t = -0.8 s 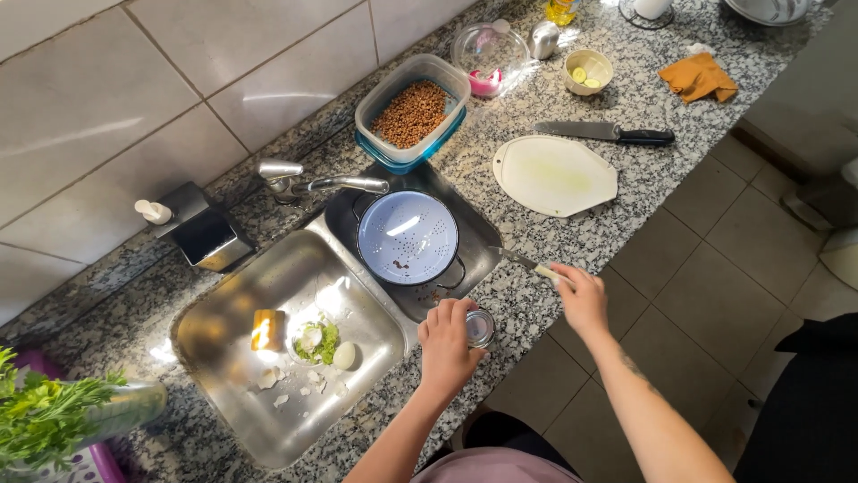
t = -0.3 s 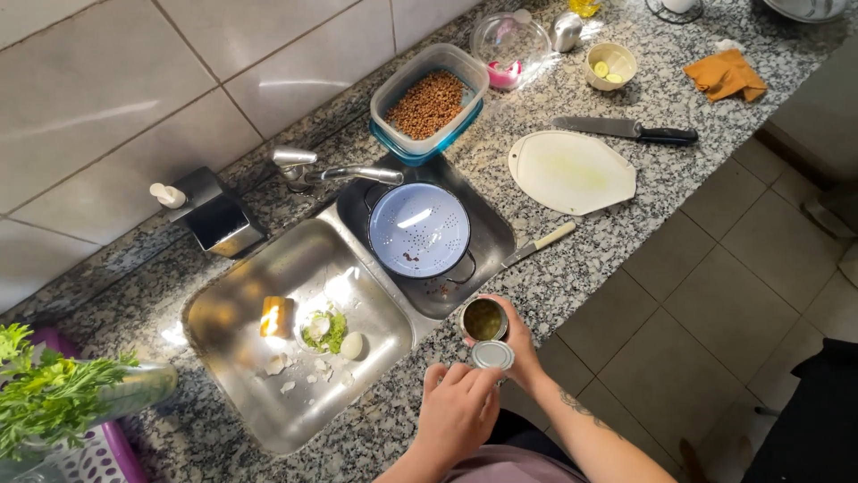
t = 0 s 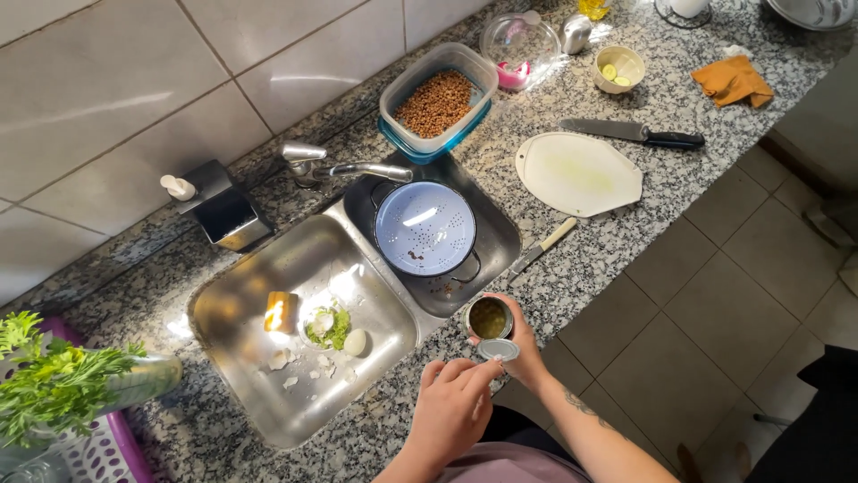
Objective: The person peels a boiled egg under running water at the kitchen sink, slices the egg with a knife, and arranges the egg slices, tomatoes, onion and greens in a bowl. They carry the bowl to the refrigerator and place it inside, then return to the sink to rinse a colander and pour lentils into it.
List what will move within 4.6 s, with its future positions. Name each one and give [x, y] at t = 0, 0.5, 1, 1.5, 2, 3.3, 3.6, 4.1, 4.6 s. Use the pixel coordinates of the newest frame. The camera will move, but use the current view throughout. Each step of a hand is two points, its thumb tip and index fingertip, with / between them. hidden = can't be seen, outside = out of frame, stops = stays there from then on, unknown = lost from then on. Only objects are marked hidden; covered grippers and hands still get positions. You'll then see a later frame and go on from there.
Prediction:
small tin can with pull lid: [489, 321] [449, 244] [449, 217] [481, 199] [458, 191] [458, 212] [449, 201] [425, 198] [420, 198]
left hand: [479, 391]/[496, 371] [378, 410]/[379, 391] [359, 354]/[362, 347] [316, 163]/[288, 139] [339, 167]/[320, 127] [398, 292]/[392, 281] [400, 300]/[395, 290] stops
right hand: [469, 341]/[487, 297] [447, 262]/[458, 235] [428, 202]/[445, 211] [480, 200]/[476, 194] [457, 214]/[450, 176] [473, 225]/[447, 197] [466, 206]/[439, 188] [424, 223]/[421, 180] [426, 226]/[415, 182]

